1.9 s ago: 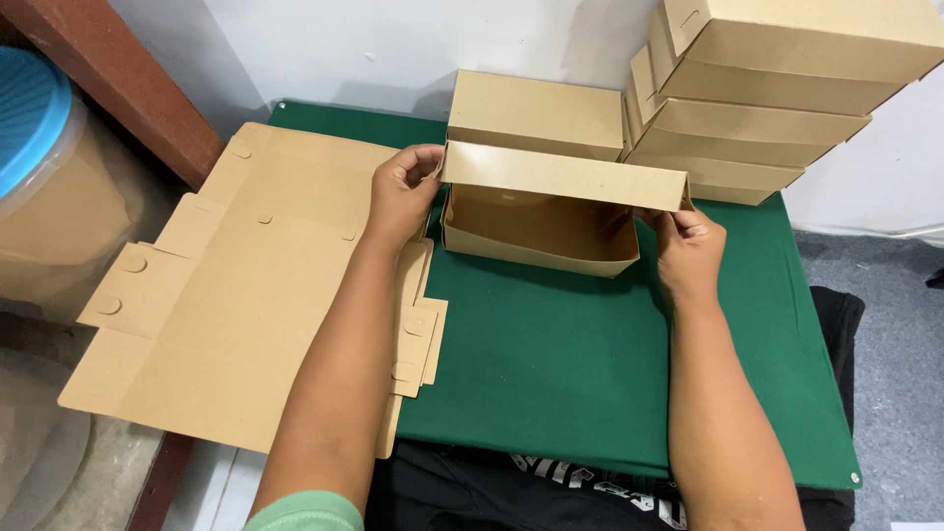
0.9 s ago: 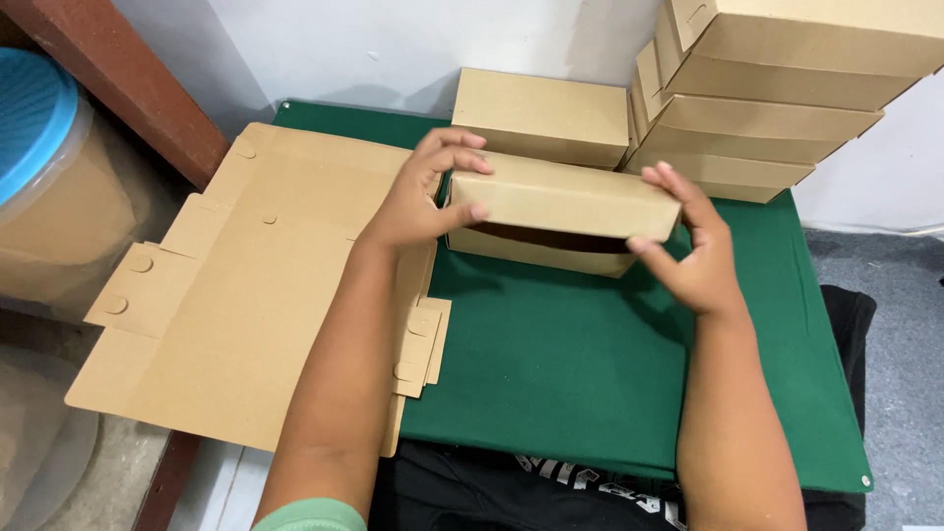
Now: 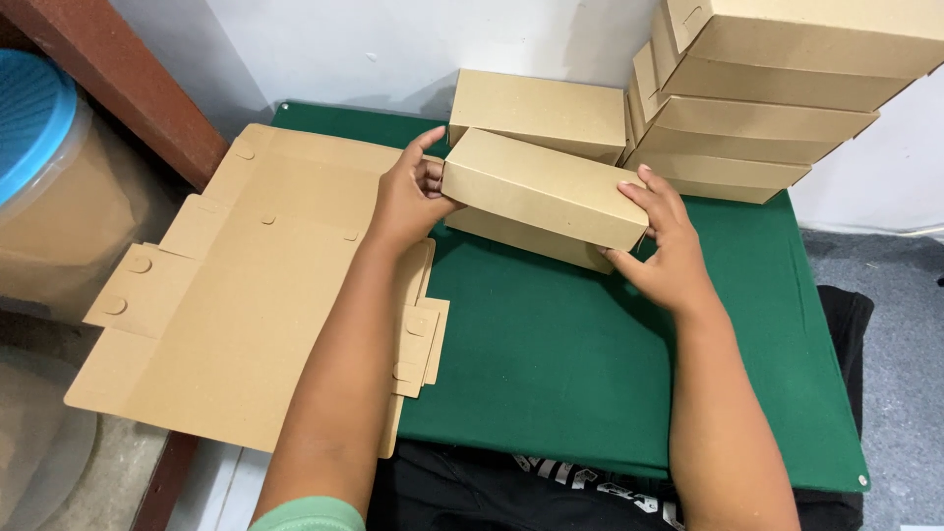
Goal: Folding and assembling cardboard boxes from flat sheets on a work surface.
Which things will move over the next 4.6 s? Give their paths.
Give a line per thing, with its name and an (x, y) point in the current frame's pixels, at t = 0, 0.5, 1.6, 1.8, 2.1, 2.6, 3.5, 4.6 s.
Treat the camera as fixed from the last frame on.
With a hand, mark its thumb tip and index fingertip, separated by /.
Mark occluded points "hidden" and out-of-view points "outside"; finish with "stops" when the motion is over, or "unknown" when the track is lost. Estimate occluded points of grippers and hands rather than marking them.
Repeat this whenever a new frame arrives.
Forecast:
brown cardboard box with hinged lid: (541, 198) (537, 201) (552, 230) (549, 240) (552, 239) (564, 233) (568, 219) (572, 202)
left hand: (469, 199)/(440, 133) (450, 157)/(451, 150) (466, 241)/(457, 135) (497, 249)/(507, 175) (494, 261)/(506, 188) (450, 164)/(503, 159) (488, 160)/(479, 138) (517, 194)/(484, 117)
right hand: (598, 247)/(619, 188) (614, 231)/(614, 195) (677, 203)/(660, 184) (625, 231)/(611, 194) (636, 232)/(637, 178) (699, 215)/(644, 184) (647, 222)/(686, 153) (635, 238)/(667, 170)

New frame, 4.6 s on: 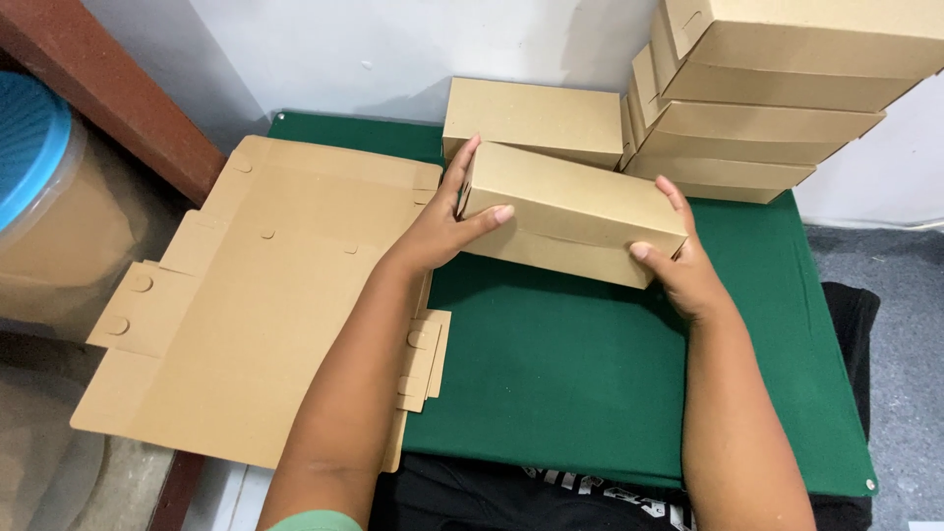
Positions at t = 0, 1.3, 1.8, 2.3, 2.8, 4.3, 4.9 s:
brown cardboard box with hinged lid: (571, 214) (581, 214) (583, 225) (564, 225) (571, 231) (548, 179) (536, 109)
left hand: (515, 211)/(480, 131) (536, 245)/(549, 190) (556, 279)/(548, 176) (518, 256)/(495, 146) (515, 264)/(508, 165) (484, 211)/(435, 105) (463, 160)/(421, 141)
right hand: (636, 247)/(667, 177) (620, 251)/(638, 191) (687, 214)/(714, 180) (631, 277)/(647, 196) (635, 289)/(646, 203) (649, 239)/(667, 189) (605, 213)/(635, 169)

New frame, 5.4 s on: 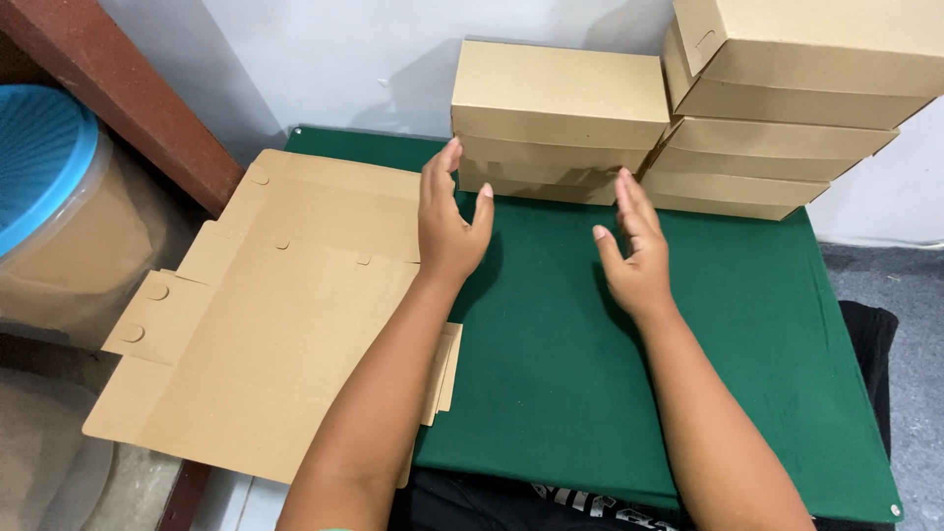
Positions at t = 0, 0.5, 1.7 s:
left hand: (482, 187)/(455, 140) (499, 196)/(456, 137) (502, 200)/(465, 141)
right hand: (598, 228)/(620, 177) (586, 229)/(603, 178) (690, 214)/(723, 169)

